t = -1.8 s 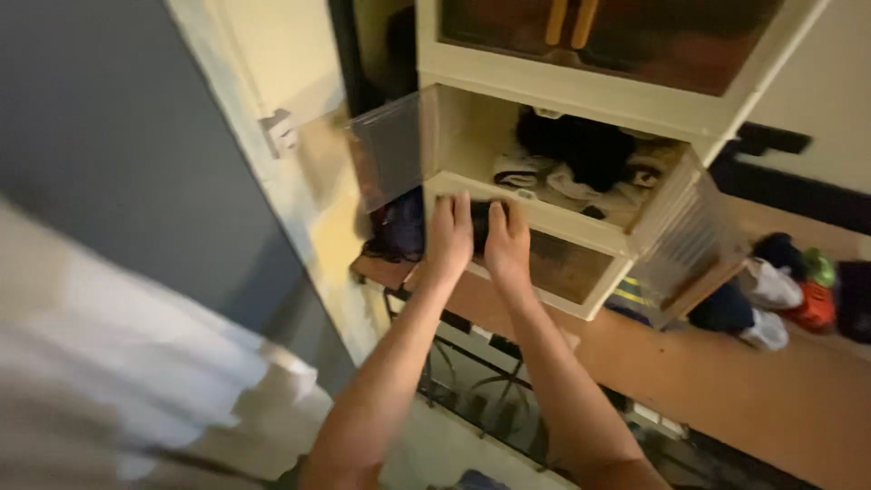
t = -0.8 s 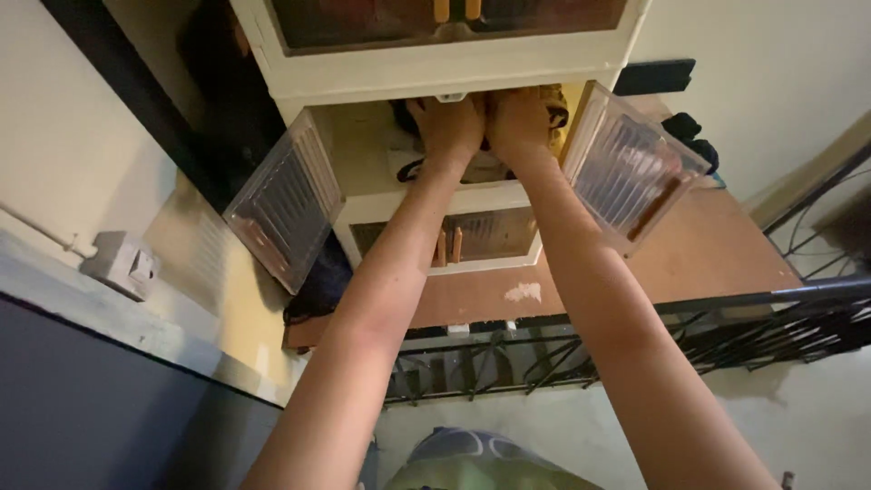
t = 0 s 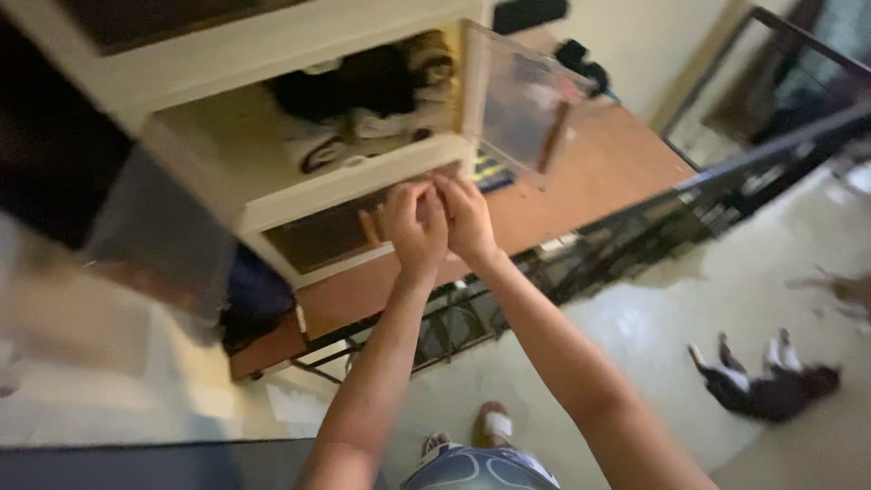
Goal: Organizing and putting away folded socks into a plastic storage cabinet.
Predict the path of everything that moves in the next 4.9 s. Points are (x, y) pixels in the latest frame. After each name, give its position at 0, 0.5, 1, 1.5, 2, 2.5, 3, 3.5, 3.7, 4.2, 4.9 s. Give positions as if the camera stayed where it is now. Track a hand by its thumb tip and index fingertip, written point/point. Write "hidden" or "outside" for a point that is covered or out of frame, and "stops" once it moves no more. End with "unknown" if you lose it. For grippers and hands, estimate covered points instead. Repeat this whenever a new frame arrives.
pale gray rolled socks: (554, 135) (554, 135) (554, 135) (554, 135) (554, 135) (549, 120) (579, 100) (519, 208) (505, 256) (479, 399) (377, 439)
left hand: (432, 188)/(430, 187) (585, 244)/(584, 241) (742, 233)/(739, 219) (754, 173)/(749, 157) (638, 93)/(627, 72) (589, 103)/(585, 97) (629, 51)/(610, 60) (569, 170)/(560, 189) (563, 229)/(557, 242) (534, 416)/(528, 413) (417, 487)/(419, 483)
right hand: (432, 196)/(433, 178) (591, 255)/(590, 248) (732, 236)/(724, 224) (752, 187)/(734, 179) (668, 103)/(647, 104) (603, 99)/(586, 104) (611, 75)/(595, 76) (557, 164)/(559, 188) (547, 216)/(553, 240) (533, 379)/(553, 396) (417, 439)/(440, 460)

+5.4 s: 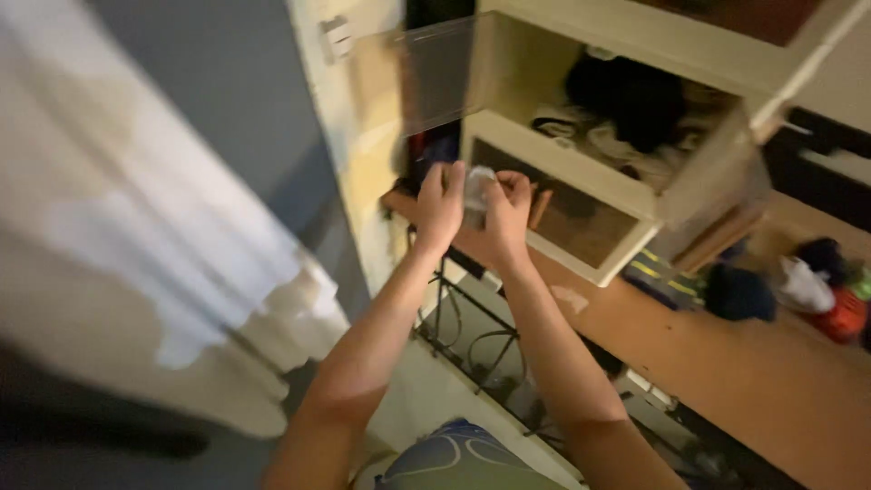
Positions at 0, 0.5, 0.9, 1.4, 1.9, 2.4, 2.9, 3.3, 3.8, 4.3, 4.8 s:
pale gray rolled socks: (478, 189) (577, 73) (591, 86) (607, 100) (607, 100) hidden hidden hidden hidden hidden hidden
navy folded socks: (739, 293) (739, 293) (739, 293) (739, 293) (739, 293) (739, 293) (739, 293) (739, 293) (774, 278) (786, 249) (738, 294)
left hand: (460, 165)/(452, 186) (564, 46)/(559, 26) (589, 55)/(591, 31) (583, 79)/(585, 70) (611, 270)/(614, 265) (746, 477)/(757, 473) outside outside (804, 305)/(814, 273) (843, 253)/(833, 234) (799, 267)/(761, 272)
right hand: (490, 177)/(497, 177) (582, 54)/(595, 34) (588, 67)/(606, 53) (589, 99)/(607, 70) (625, 294)/(640, 281) outside outside outside (820, 298)/(809, 287) (826, 267)/(809, 254) (788, 271)/(757, 280)

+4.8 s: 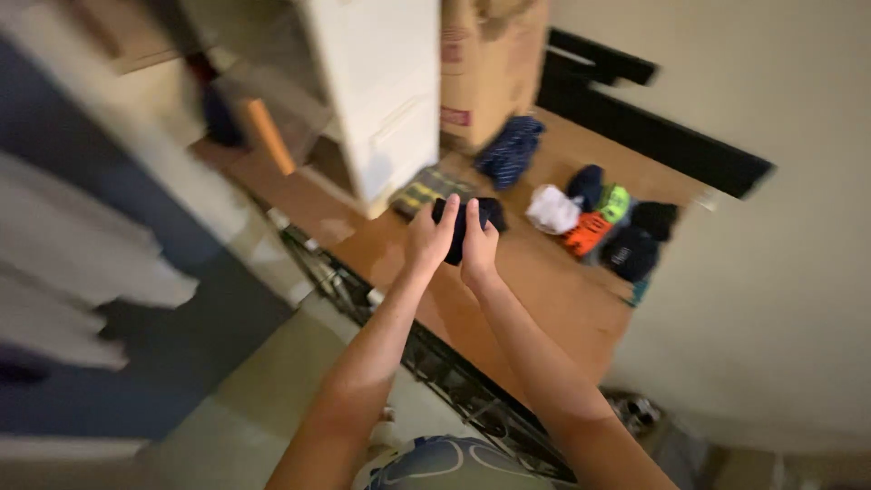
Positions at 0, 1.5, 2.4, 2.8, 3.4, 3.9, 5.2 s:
navy folded socks: (456, 229) (83, 324) (159, 67) (201, 13) (249, 13) outside hidden
left hand: (454, 196)/(445, 204) (22, 307)/(51, 313) (126, 67)/(123, 48) outside outside (171, 17)/outside (297, 381)/(310, 366)
right hand: (474, 202)/(457, 213) (58, 294)/(73, 313) (183, 69)/(217, 83) outside (258, 0)/outside (167, 26)/outside (339, 422)/(362, 410)

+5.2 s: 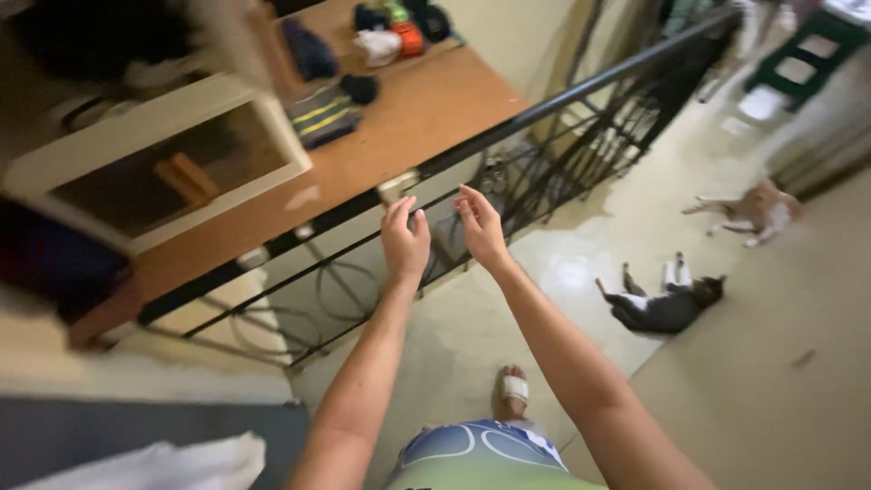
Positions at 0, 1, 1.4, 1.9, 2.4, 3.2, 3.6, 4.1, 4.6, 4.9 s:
small black rolled socks: (359, 88) (359, 88) (359, 88) (323, 67) (349, 31) (342, 226) (331, 378) (265, 470) (117, 410) (73, 296)
left hand: (418, 211)/(412, 197) (528, 84)/(521, 70) (420, 36)/(408, 21) (345, 69)/(327, 48) (368, 21)/(359, 2) (329, 219)/(334, 232) (312, 394)/(325, 396) outside (58, 407)/(70, 409) (7, 282)/(16, 290)
right hand: (460, 201)/(459, 186) (538, 99)/(530, 92) (439, 50)/(430, 45) (354, 54)/(344, 54) (361, 21)/(348, 41) (330, 200)/(338, 217) (311, 361)/(324, 377) (235, 465)/(248, 480) (73, 390)/(83, 406) (41, 266)/(52, 279)

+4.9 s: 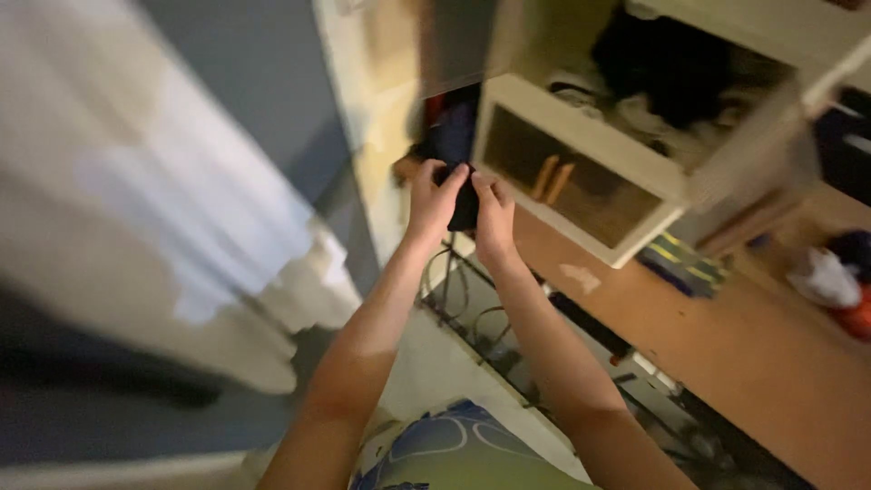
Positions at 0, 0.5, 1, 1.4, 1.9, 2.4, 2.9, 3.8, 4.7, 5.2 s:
small black rolled socks: (461, 199) (566, 96) (665, 67) hidden hidden hidden hidden hidden hidden hidden
left hand: (462, 166)/(455, 169) (554, 84)/(558, 61) (686, 36)/(684, 9) (700, 20)/(703, 6) (652, 45)/(667, 13) (518, 191)/(520, 178) (587, 379)/(597, 366) outside outside outside
right hand: (480, 175)/(471, 184) (590, 111)/(599, 124) (718, 35)/(735, 30) (703, 39)/(726, 29) (657, 48)/(686, 27) (536, 223)/(548, 201) (603, 404)/(629, 393) outside outside outside

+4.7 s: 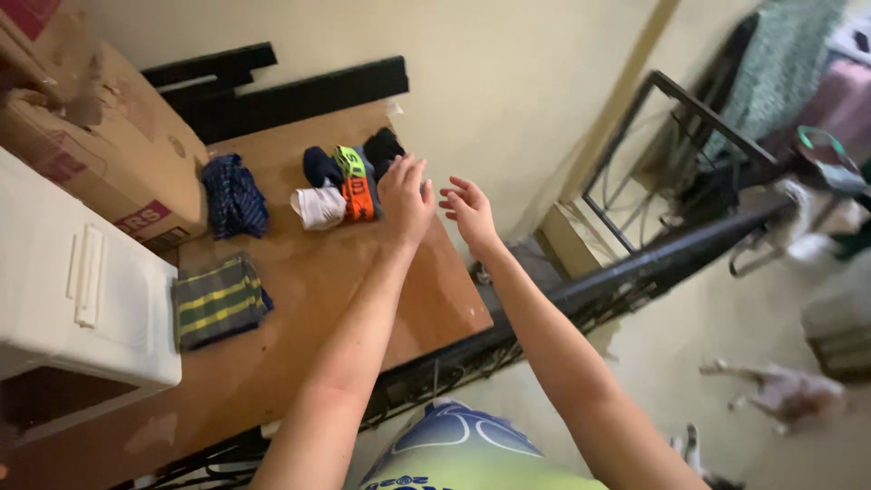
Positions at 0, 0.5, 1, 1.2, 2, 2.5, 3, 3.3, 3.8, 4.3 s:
black socks with white lettering: (386, 171) (404, 168) (435, 167) (437, 186) (351, 406) outside outside outside outside outside
left hand: (427, 182)/(421, 160) (422, 166)/(423, 147) (453, 178)/(456, 149) (452, 178)/(440, 163) (328, 440)/(321, 437) outside outside outside outside outside
right hand: (450, 193)/(449, 177) (438, 172)/(434, 165) (464, 146)/(435, 157) (455, 160)/(435, 172) (351, 400)/(358, 408) outside outside outside outside outside

